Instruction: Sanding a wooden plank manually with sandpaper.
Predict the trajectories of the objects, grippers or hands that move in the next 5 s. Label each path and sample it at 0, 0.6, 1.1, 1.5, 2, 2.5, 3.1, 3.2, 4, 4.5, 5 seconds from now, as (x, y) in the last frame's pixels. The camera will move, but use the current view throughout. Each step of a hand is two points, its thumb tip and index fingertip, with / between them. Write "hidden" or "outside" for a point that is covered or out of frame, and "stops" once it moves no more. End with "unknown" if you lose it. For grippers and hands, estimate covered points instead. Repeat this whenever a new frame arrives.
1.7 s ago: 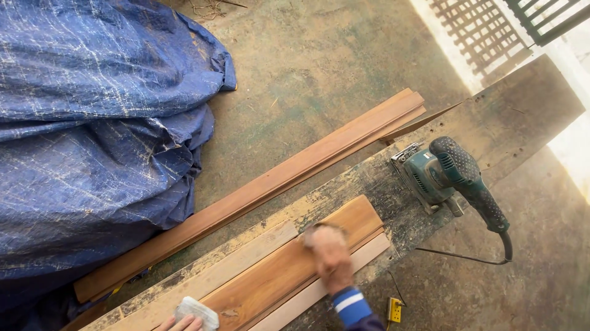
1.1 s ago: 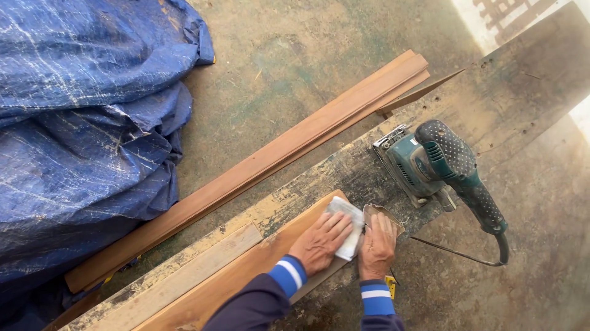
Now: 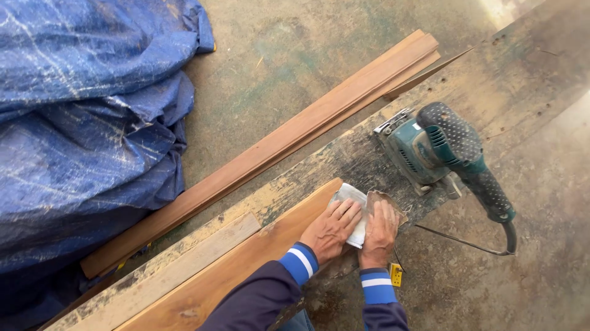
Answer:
brown folded sandpaper: (383, 207) (370, 208) (210, 318) (278, 268) (339, 209) (387, 200) (391, 185) (366, 182) (275, 240) (332, 191) (290, 219)
white-blue folded sanding sheet: (349, 213) (262, 284) (110, 328) (208, 306) (304, 262) (325, 208) (342, 195) (295, 232) (209, 297) stops
left hand: (343, 237)/(355, 213) (246, 304)/(266, 278) outside/(111, 319) (205, 326)/(212, 298) (308, 285)/(309, 255) (337, 230)/(325, 198) (342, 214)/(340, 187) (302, 249)/(297, 223) (209, 317)/(213, 290) (204, 319)/(209, 291) (202, 320)/(207, 292)
right hand: (368, 216)/(377, 203) (362, 220)/(366, 207) outside/(202, 318) (275, 278)/(273, 263) (337, 222)/(336, 209) (392, 210)/(391, 194) (396, 194)/(396, 181) (373, 193)/(368, 179) (283, 251)/(270, 242) (327, 196)/(328, 188) (291, 225)/(282, 219)

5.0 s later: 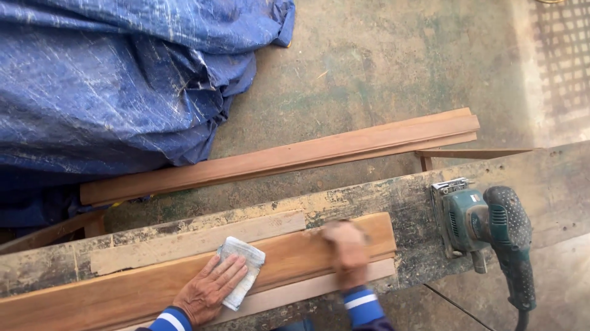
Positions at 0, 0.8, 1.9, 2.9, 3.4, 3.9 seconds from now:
brown folded sandpaper: (343, 234) (390, 222) (388, 219) (337, 246) (384, 226) (335, 242)
right hand: (342, 239)/(336, 230) (385, 225)/(386, 218) (386, 229)/(383, 217) (339, 250)/(335, 237) (366, 227)/(363, 219) (333, 245)/(333, 230)

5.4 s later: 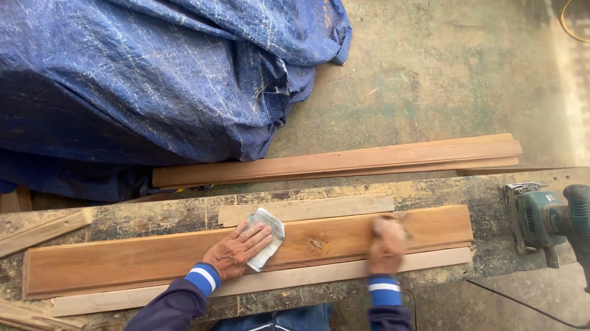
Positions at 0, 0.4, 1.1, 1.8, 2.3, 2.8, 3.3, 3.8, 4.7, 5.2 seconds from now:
brown folded sandpaper: (387, 226) (392, 227) (331, 228) (304, 230) (325, 230) (308, 234) (293, 255) (294, 256) (265, 237) (277, 237)
white-blue folded sanding sheet: (264, 238) (226, 239) (222, 238) (222, 236) (220, 237) (221, 236) (222, 236) (222, 235) (172, 230) (171, 230)
left hand: (253, 255)/(270, 235) (225, 259)/(237, 236) (219, 259)/(229, 234) (215, 254)/(228, 232) (217, 257)/(227, 233) (210, 252)/(226, 232) (210, 252)/(226, 232) (211, 253)/(227, 232) (193, 245)/(174, 219) (191, 244)/(172, 218)
right hand: (376, 226)/(376, 230) (371, 230)/(374, 221) (328, 233)/(328, 220) (307, 236)/(299, 221) (328, 233)/(321, 221) (308, 239)/(302, 226) (290, 264)/(279, 250) (296, 263)/(283, 250) (275, 249)/(253, 238) (291, 245)/(265, 236)

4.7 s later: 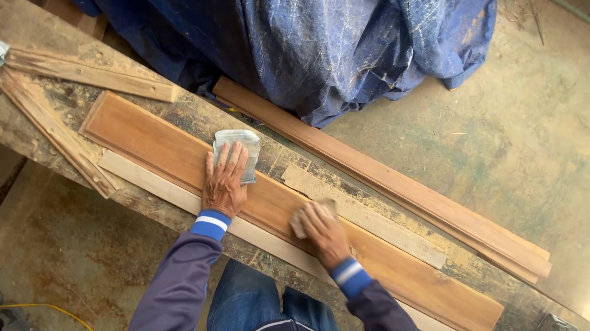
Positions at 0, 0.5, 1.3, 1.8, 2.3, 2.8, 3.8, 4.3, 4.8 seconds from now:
brown folded sandpaper: (313, 217) (321, 222) (269, 225) (258, 215) (287, 255) (289, 251) (357, 283) (428, 326) outside
white-blue folded sanding sheet: (236, 156) (236, 155) (242, 162) (244, 161) (243, 161) (243, 162) (281, 178) (297, 186) (295, 185)
left hand: (245, 180)/(245, 148) (244, 179)/(244, 147) (224, 179)/(252, 163) (230, 176)/(254, 162) (228, 174)/(252, 161) (226, 175)/(253, 162) (270, 195)/(292, 179) (284, 201)/(308, 188) (285, 198)/(306, 187)
right hand: (314, 232)/(303, 211) (327, 237)/(312, 215) (270, 233)/(276, 216) (244, 218)/(255, 203) (287, 254)/(291, 243) (287, 259)/(287, 242) (350, 288)/(356, 275) (421, 323)/(423, 315) outside

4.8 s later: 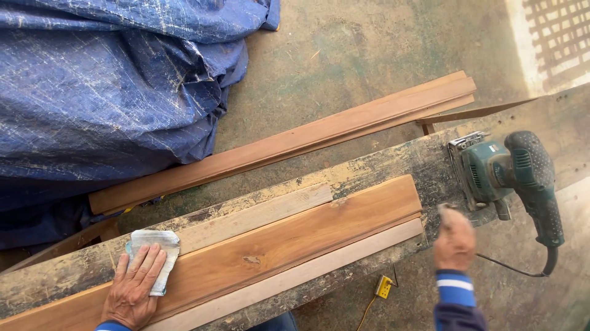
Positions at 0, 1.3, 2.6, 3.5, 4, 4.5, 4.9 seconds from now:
brown folded sandpaper: (449, 215) (318, 232) (334, 212) (186, 304) (366, 228) (413, 198) (414, 197)
white-blue folded sanding sheet: (153, 260) (151, 260) (152, 259) (121, 285) (183, 274) (303, 227) (342, 210)
left hand: (157, 277)/(163, 252) (157, 277)/(160, 251) (157, 278)/(159, 250) (117, 312)/(129, 278) (201, 305)/(202, 268) (317, 251)/(317, 225) (355, 236)/(361, 205)
right hand: (445, 218)/(442, 210) (306, 239)/(310, 224) (322, 219)/(324, 206) (179, 316)/(172, 297) (354, 229)/(364, 217) (402, 204)/(408, 189) (403, 205)/(410, 190)

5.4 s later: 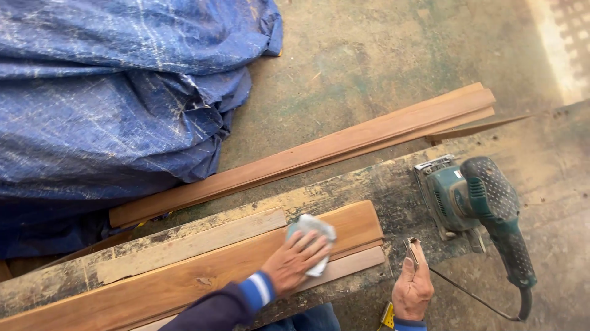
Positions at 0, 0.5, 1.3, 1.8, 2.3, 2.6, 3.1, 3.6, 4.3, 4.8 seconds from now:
brown folded sandpaper: (413, 251) (433, 281) (422, 287) (419, 284) (379, 227) (374, 218) (381, 231) (380, 212) (383, 273) (356, 269)
white-blue folded sanding sheet: (311, 243) (301, 252) (373, 211) (381, 223) (281, 249) (278, 250) (281, 251) (279, 251) (372, 211) (372, 205)
left hand: (309, 269)/(328, 245) (299, 274)/(321, 254) (378, 242)/(391, 214) (376, 253)/(398, 227) (276, 274)/(295, 254) (272, 274)/(292, 255) (273, 272)/(294, 254) (271, 275)/(293, 256) (367, 236)/(390, 215) (363, 224)/(382, 208)
right hand: (408, 257)/(414, 243) (431, 288)/(439, 273) (421, 291)/(428, 277) (419, 289)/(425, 274) (371, 230)/(377, 218) (370, 222)/(373, 209) (375, 235)/(380, 222) (373, 213)/(377, 200) (371, 274)/(378, 259) (343, 278)/(346, 258)

